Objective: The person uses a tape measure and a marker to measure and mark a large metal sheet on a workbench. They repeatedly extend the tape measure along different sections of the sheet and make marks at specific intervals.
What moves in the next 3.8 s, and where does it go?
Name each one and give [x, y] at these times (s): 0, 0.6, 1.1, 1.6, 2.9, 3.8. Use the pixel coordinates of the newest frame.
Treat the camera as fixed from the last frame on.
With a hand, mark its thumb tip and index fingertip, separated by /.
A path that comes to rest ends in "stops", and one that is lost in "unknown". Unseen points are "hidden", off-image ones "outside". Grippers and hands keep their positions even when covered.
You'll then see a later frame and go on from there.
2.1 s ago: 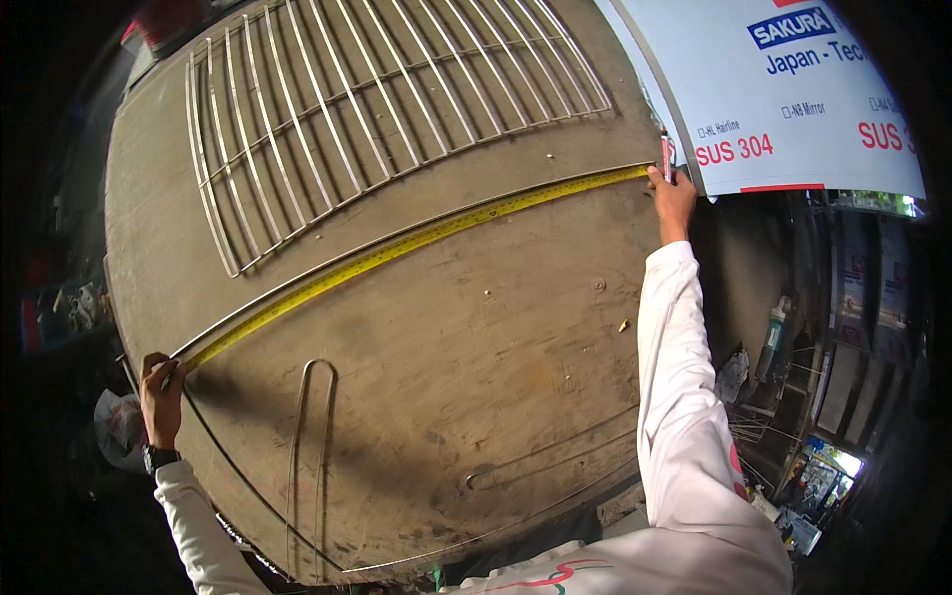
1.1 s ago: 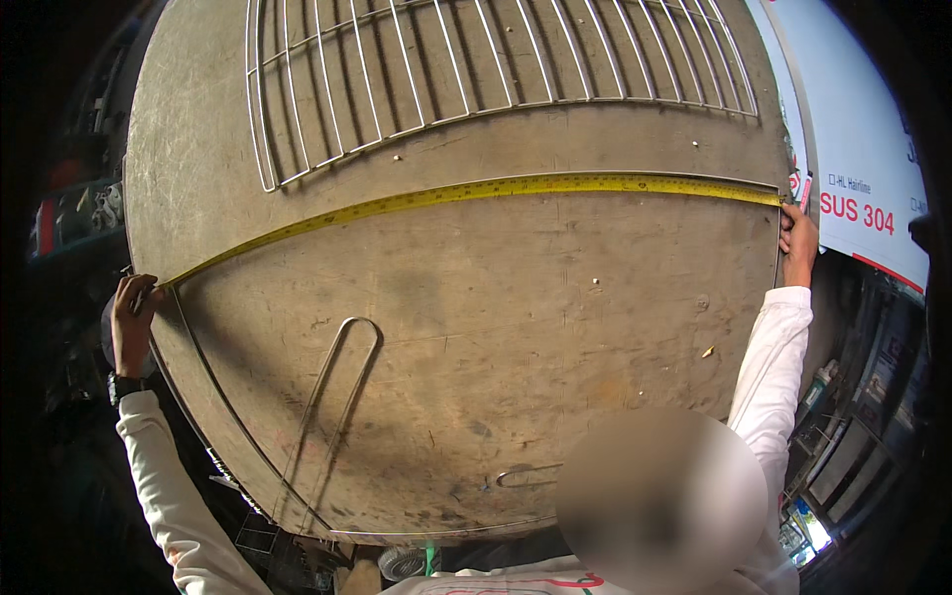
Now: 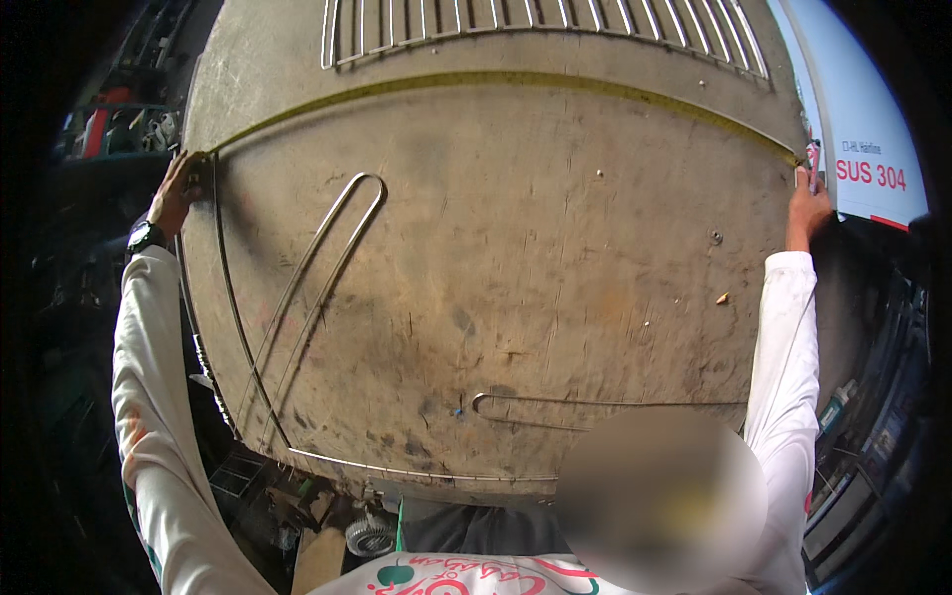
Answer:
yellow tape measure: [498, 77] [756, 144] [501, 94] [233, 116] [520, 81] [243, 130]
left hand: [193, 189]/[198, 152] [197, 166]/[200, 137] [182, 183]/[186, 152] unknown
right hand: [798, 165]/[804, 175] [803, 155]/[813, 171] [794, 165]/[804, 174] [798, 146]/[809, 158] [788, 151]/[797, 176] [791, 142]/[807, 163]

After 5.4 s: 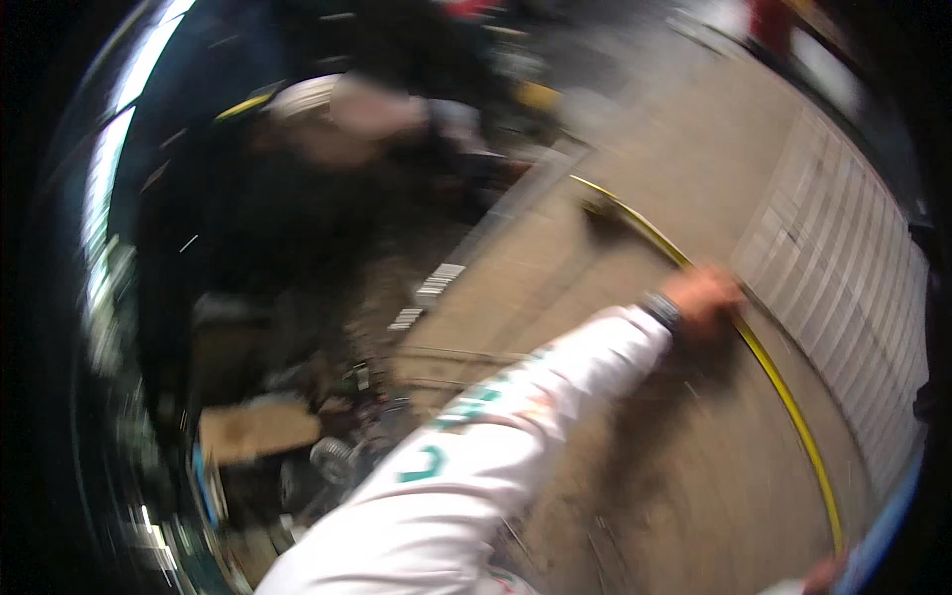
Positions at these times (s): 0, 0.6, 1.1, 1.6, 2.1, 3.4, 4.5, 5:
yellow tape measure: [759, 354] [754, 363] [762, 362] [619, 236] [778, 367] [764, 360] [763, 353] [748, 346]
long nib marker: hidden [863, 527] [864, 524] [877, 514] [868, 516] [862, 517] [869, 526] [832, 498]
left hand: [719, 319]/[728, 306] [685, 289]/[694, 284] [693, 301]/[691, 284] [705, 285]/[693, 271] [699, 293]/[692, 276] [695, 297]/[687, 283] [692, 292]/[684, 276] [693, 301]/[688, 285]

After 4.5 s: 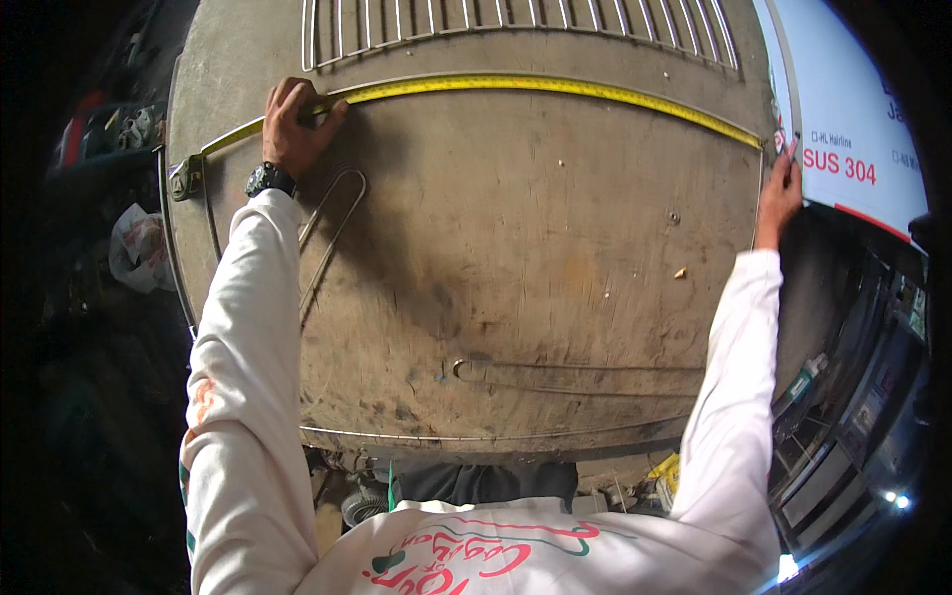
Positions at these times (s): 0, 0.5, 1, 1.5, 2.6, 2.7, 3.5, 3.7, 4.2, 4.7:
yellow tape measure: [476, 82] [442, 90] [418, 88] [479, 90] [460, 101] [459, 103] [459, 97] [458, 98] [458, 90] [368, 85]
long nib marker: [791, 159] [708, 149] [656, 216] [645, 138] [560, 44] [560, 47] [549, 48] [549, 49] [731, 229] hidden
gray marker cap: hidden hidden [632, 174] [624, 118] [575, 229] stops
left hand: [340, 104]/[318, 101] [342, 111]/[323, 104] [359, 104]/[334, 98] [341, 110]/[322, 102] [333, 116]/[313, 110] [332, 117]/[313, 111] [331, 114]/[312, 108] [332, 115]/[313, 108] [341, 110]/[324, 103] [351, 90]/[341, 77]
right hand: [781, 154]/[780, 147] [699, 141]/[694, 124] [657, 202]/[651, 199] [629, 138]/[631, 130] [521, 54]/[518, 42] [518, 57]/[516, 48] [503, 66]/[504, 59] [505, 65]/[507, 62] [714, 200]/[712, 179] [548, 534]/[554, 534]

